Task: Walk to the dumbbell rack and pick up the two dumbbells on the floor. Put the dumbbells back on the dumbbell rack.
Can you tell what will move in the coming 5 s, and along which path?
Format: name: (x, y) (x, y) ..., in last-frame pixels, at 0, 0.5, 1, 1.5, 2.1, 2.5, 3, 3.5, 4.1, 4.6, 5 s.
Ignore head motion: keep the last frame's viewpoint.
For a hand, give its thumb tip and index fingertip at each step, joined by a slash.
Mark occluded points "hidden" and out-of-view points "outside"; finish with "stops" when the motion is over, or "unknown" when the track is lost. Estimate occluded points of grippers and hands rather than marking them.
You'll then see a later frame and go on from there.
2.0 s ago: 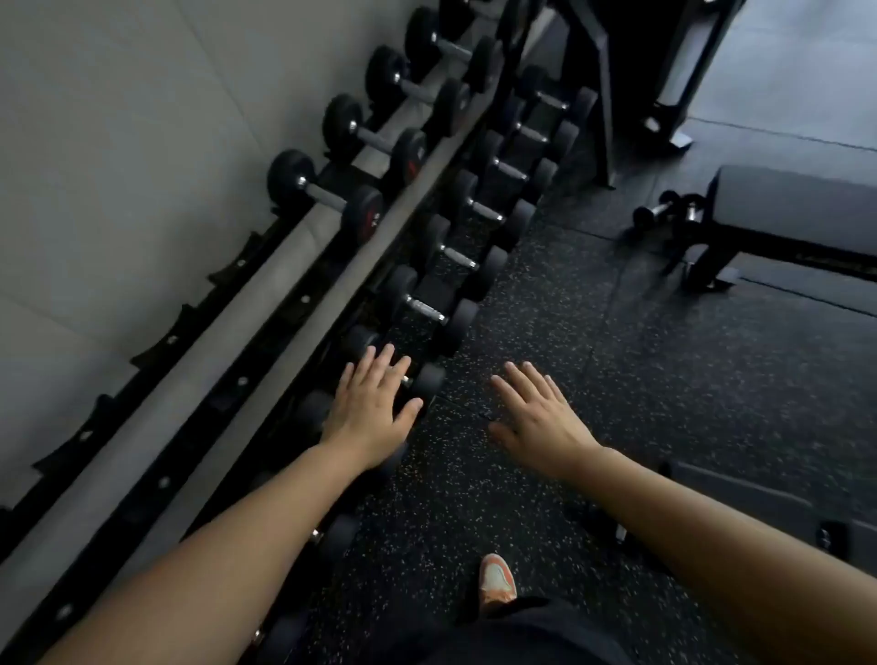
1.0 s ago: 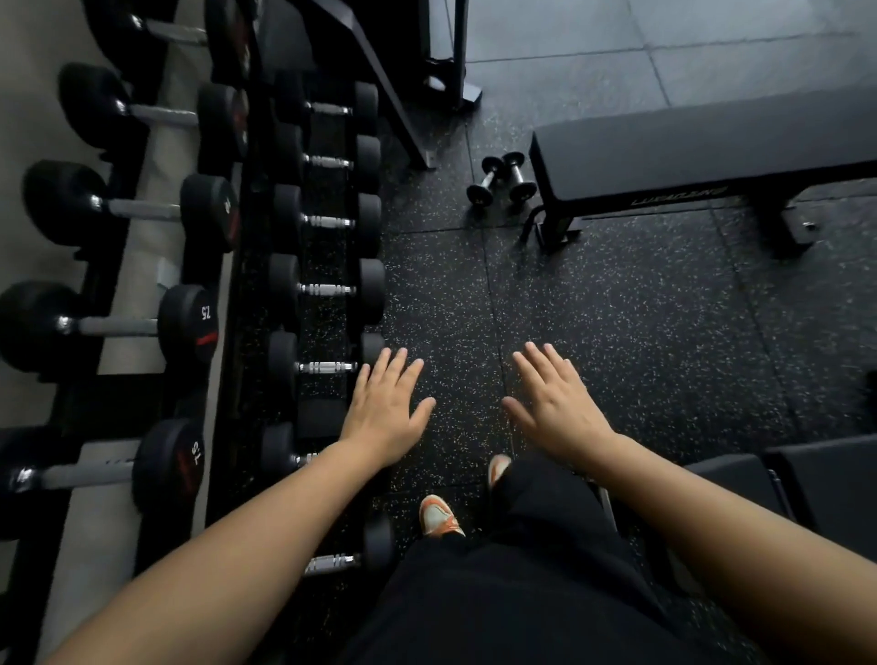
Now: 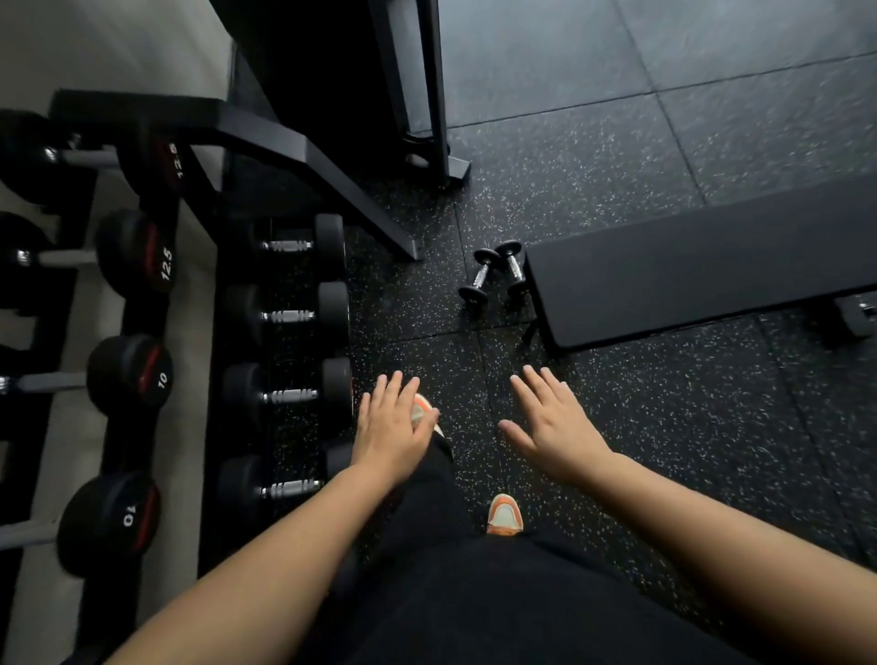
small thin-plate black dumbbell: (480, 277) (480, 277) (480, 277) (480, 277) (480, 277) (484, 278) (470, 259) (477, 194) (491, 91) (534, 139) (595, 378)
small thin-plate black dumbbell: (514, 267) (514, 267) (514, 267) (514, 267) (514, 267) (513, 270) (516, 254) (532, 196) (563, 124) (553, 238) (527, 531)
left hand: (432, 406)/(412, 374) (410, 263)/(400, 244) (438, 198)/(429, 189) (478, 184)/(467, 182) (483, 259)/(476, 258) (489, 269)/(482, 277) (477, 248)/(474, 254) (485, 179)/(483, 186) (511, 70)/(508, 82) (570, 130)/(562, 147) (636, 408)/(618, 408)
right hand: (502, 419)/(515, 373) (456, 271)/(478, 246) (481, 202)/(497, 185) (509, 192)/(519, 185) (506, 256)/(516, 258) (506, 271)/(515, 273) (508, 253)/(516, 259) (522, 192)/(529, 201) (557, 114)/(559, 124) (579, 225)/(556, 241) (569, 556)/(554, 536)

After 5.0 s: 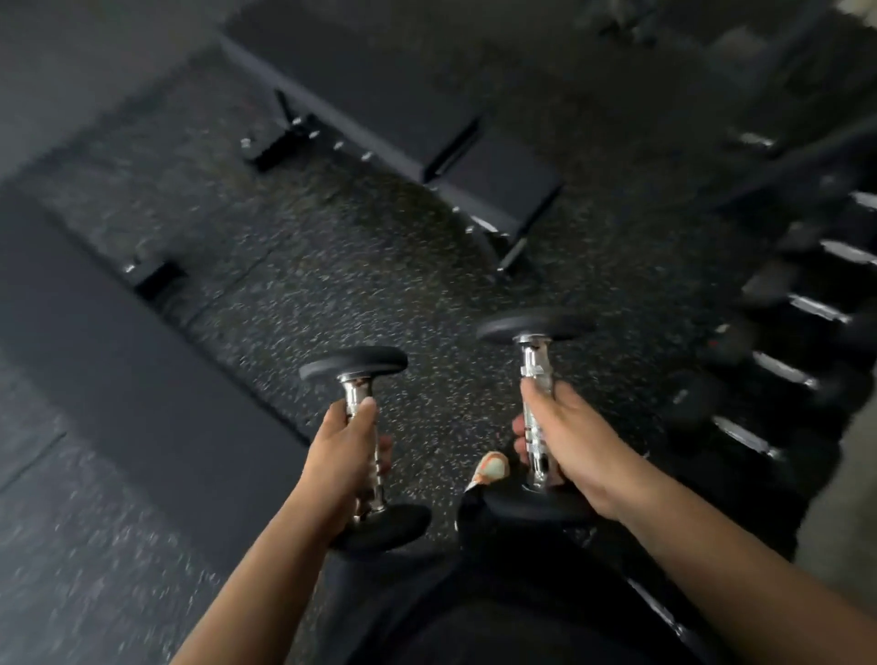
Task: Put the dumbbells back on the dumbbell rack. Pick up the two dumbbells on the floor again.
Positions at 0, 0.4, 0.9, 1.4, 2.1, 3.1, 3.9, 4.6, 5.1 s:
small thin-plate black dumbbell: (366, 447) (546, 268) (658, 112) (845, 67) outside outside outside outside outside
small thin-plate black dumbbell: (539, 415) (713, 293) (829, 173) outside outside outside outside outside outside
left hand: (371, 400)/(377, 410) (571, 229)/(564, 247) (695, 87)/(682, 104) outside/(870, 68) outside outside outside outside outside
right hand: (528, 377)/(517, 392) (717, 258)/(694, 278) (841, 146)/(814, 166) outside outside outside outside outside outside

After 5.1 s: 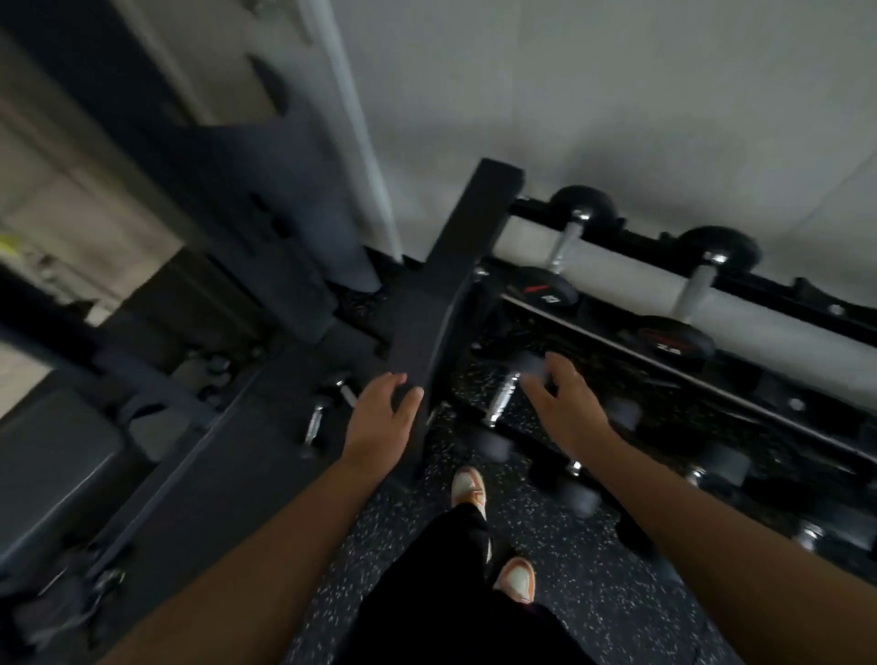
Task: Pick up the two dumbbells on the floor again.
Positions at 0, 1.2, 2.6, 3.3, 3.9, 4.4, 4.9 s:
thicker black dumbbell with chrome handle: (315, 424) (315, 424) (320, 426) (298, 424) (245, 386) (198, 381) (256, 412)
thicker black dumbbell with chrome handle: (348, 395) (348, 395) (355, 397) (353, 403) (320, 372) (294, 391) (344, 497)
left hand: (416, 389)/(402, 378) (238, 413)/(229, 414) (324, 413)/(316, 410) (301, 406)/(297, 408) (250, 361)/(252, 369) (206, 347)/(215, 351) (287, 381)/(290, 389)
right hand: (520, 378)/(545, 357) (289, 391)/(313, 376) (340, 392)/(350, 396) (339, 392)/(347, 401) (303, 349)/(313, 365) (286, 356)/(287, 375) (349, 451)/(340, 476)

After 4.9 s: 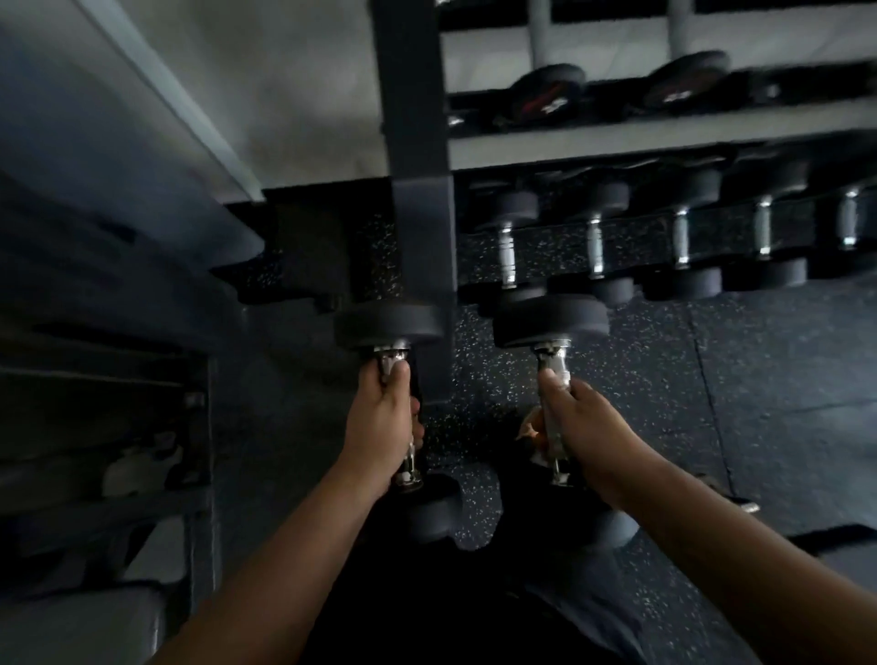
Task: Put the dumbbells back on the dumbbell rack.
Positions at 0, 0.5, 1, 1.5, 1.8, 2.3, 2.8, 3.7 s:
thicker black dumbbell with chrome handle: (400, 417) (656, 312) (755, 157) (806, 69) (796, 34) (769, 45) stops
thicker black dumbbell with chrome handle: (556, 414) outside outside outside outside outside outside outside
left hand: (402, 361)/(409, 367) (699, 244)/(705, 259) (804, 92)/(795, 109) (846, 30)/(837, 28) outside outside/(777, 10) outside/(769, 8) outside/(764, 9)
right hand: (541, 369)/(533, 401) outside/(858, 330) outside outside outside outside outside outside

